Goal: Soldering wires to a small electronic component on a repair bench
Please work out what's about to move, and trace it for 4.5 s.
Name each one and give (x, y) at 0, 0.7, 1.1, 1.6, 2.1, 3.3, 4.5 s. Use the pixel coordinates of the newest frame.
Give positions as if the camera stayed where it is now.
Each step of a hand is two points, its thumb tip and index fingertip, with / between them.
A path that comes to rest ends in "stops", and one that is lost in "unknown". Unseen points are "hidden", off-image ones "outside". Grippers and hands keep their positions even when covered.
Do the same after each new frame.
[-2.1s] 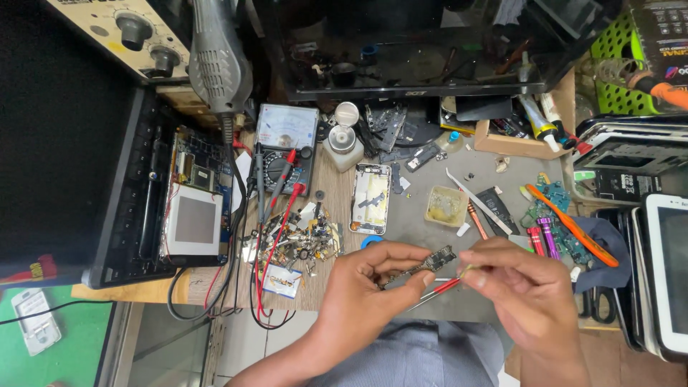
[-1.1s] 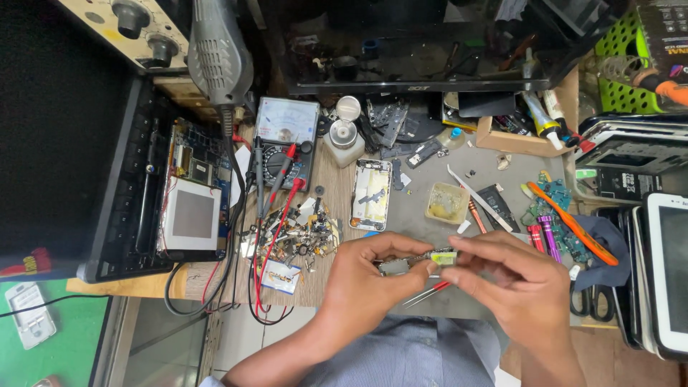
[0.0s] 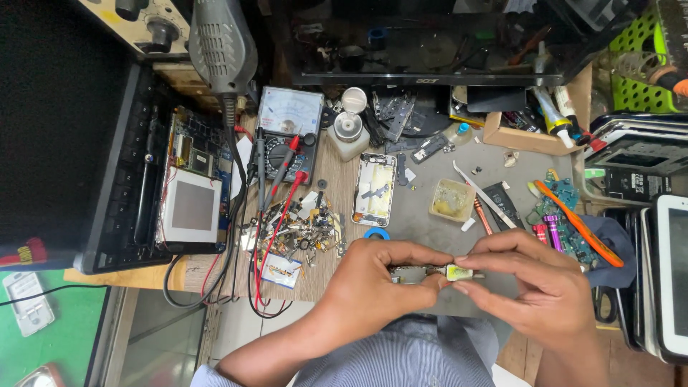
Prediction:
left hand: (439, 280)/(455, 264) (449, 290)/(457, 278) (451, 289)/(456, 276) (451, 289)/(453, 271) (452, 291)/(455, 273) (448, 285)/(449, 271) (454, 287)/(458, 272)
right hand: (458, 286)/(461, 261) (464, 291)/(468, 270) (466, 286)/(470, 268) (466, 290)/(478, 270) stops

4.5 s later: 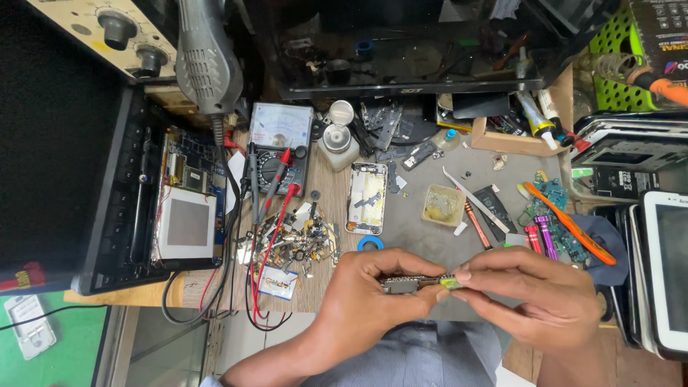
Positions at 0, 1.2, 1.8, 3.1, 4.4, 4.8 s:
small metal shield with yellow-green sticker: (450, 283) (453, 277) (445, 264) (453, 275) stops
left hand: (442, 292)/(446, 277) (440, 285)/(446, 274) (436, 263)/(424, 261) (444, 276)/(446, 274) (445, 285)/(443, 278) (447, 285)/(442, 277)
right hand: (459, 295)/(463, 273) (457, 289)/(463, 267) (452, 279)/(456, 262) (463, 290)/(462, 276) (464, 295)/(470, 274) (460, 298)/(462, 268)

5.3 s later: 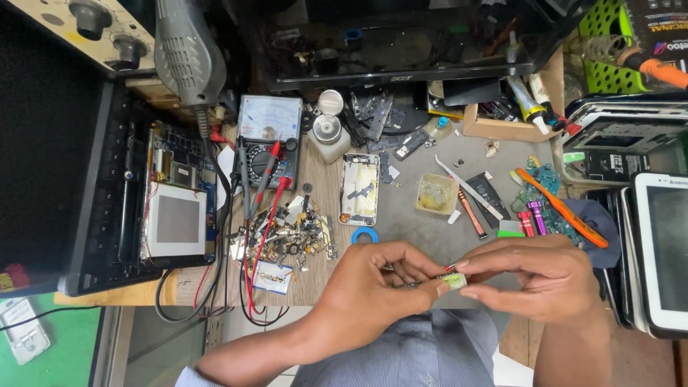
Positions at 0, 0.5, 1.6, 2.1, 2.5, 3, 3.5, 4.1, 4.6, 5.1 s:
narrow phone circuit board: (425, 283) (424, 286) (422, 288) (413, 268) (398, 255) (400, 250) (405, 258) (400, 261) stops
small metal shield with yellow-green sticker: (454, 281) (452, 279) (451, 280) (437, 258) (416, 228) (420, 221) (425, 237) (420, 242) stops
orange-handled soldering iron: (635, 61) (635, 61) (635, 61) (635, 61) (635, 61) (651, 63) (575, 224) (509, 237) (499, 237) (491, 235)
left hand: (447, 286)/(445, 279) (441, 290)/(442, 279) (442, 288)/(446, 279) (431, 264)/(427, 257) (411, 238)/(409, 232) (415, 230)/(414, 229) (419, 243)/(419, 242) (415, 247)/(414, 247) stops
right hand: (464, 295)/(466, 271) (462, 289)/(462, 267) (468, 286)/(465, 267) (461, 278)/(460, 234) (665, 91)/(663, 96) (667, 75)/(657, 68) (607, 216)/(577, 215) (528, 233)/(511, 228) (517, 235)/(497, 228) (508, 232)/(491, 226)

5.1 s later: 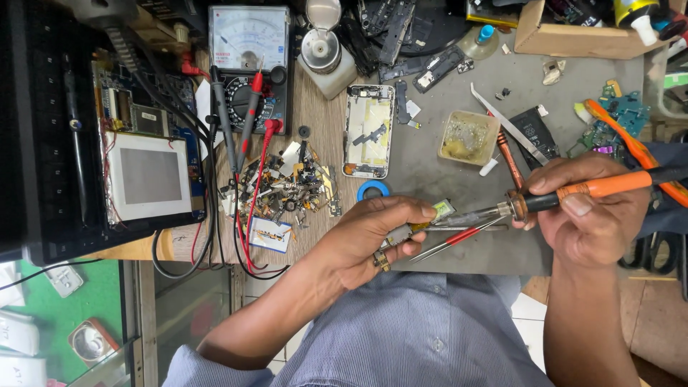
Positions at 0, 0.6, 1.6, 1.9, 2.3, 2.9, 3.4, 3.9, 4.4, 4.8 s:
narrow phone circuit board: (412, 228) (411, 228) (410, 227) (411, 227) (417, 239) (443, 258) stops
small metal shield with yellow-green sticker: (442, 210) (441, 210) (440, 208) (441, 209) (447, 222) (473, 250) (478, 251) (480, 250) (478, 251) (472, 248)
orange-handled soldering iron: (541, 202) (539, 200) (531, 195) (539, 199) (568, 163) (521, 213) (531, 216) (533, 216) (531, 214) (522, 209)
left hand: (432, 213)/(432, 213) (431, 213)/(431, 215) (430, 211)/(430, 213) (431, 213)/(429, 214) (438, 227)/(436, 224) (467, 257)/(459, 246) (470, 260)/(467, 246) (473, 261)/(468, 246) (460, 264)/(469, 242) (447, 242)/(464, 243)
right hand: (566, 198)/(541, 186) (564, 197)/(538, 185) (553, 186)/(530, 178) (562, 190)/(541, 179) (588, 190)/(583, 170) (487, 270)/(513, 232) (488, 269)/(526, 236) (491, 266)/(529, 236) (492, 266)/(527, 233) (491, 263)/(519, 230)

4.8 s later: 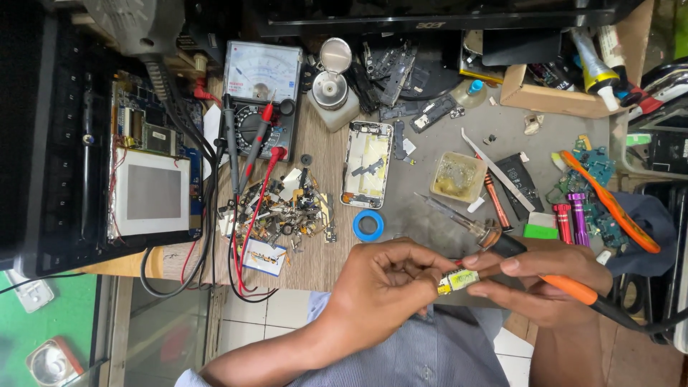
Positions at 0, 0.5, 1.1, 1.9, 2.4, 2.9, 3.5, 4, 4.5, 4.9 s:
narrow phone circuit board: (437, 286) (435, 283) (434, 282) (425, 272) (432, 283) (430, 281) (430, 279) (423, 271) (417, 263) (419, 263)
small metal shield with yellow-green sticker: (462, 279) (461, 278) (461, 273) (453, 260) (459, 276) (459, 273) (459, 272) (452, 258) (444, 249) (446, 248)
orange-handled soldering iron: (509, 246) (505, 246) (502, 242) (489, 225) (494, 239) (490, 234) (490, 234) (531, 231) (542, 268) (535, 263)
left hand: (440, 272)/(455, 274) (451, 278)/(451, 271) (454, 277)/(452, 269) (445, 261)/(442, 258) (450, 274)/(446, 273) (450, 272)/(446, 271) (449, 270)/(445, 269) (442, 261)/(442, 260) (434, 249)/(434, 251) (436, 250)/(436, 251)
right hand: (478, 295)/(505, 265) (476, 295)/(501, 261) (474, 288)/(499, 257) (466, 276)/(480, 253) (475, 292)/(494, 260) (476, 293)/(490, 251) (473, 291)/(491, 249) (553, 266)/(535, 236) (559, 269)/(543, 256) (553, 257)/(539, 252)

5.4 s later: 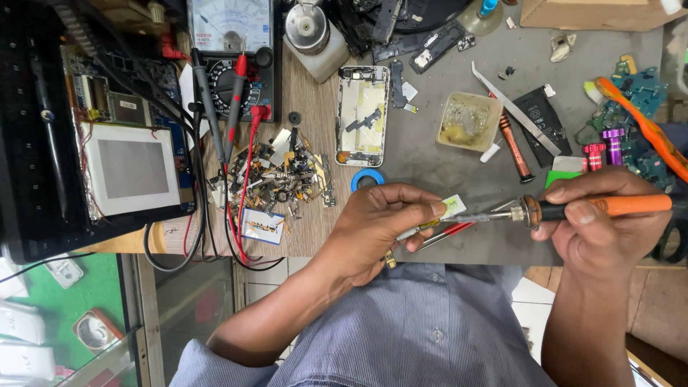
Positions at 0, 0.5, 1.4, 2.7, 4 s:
right hand: (569, 203)/(558, 194) (568, 196)/(560, 190) (563, 219)/(558, 194) (566, 229)/(561, 210) (555, 223)/(555, 197)

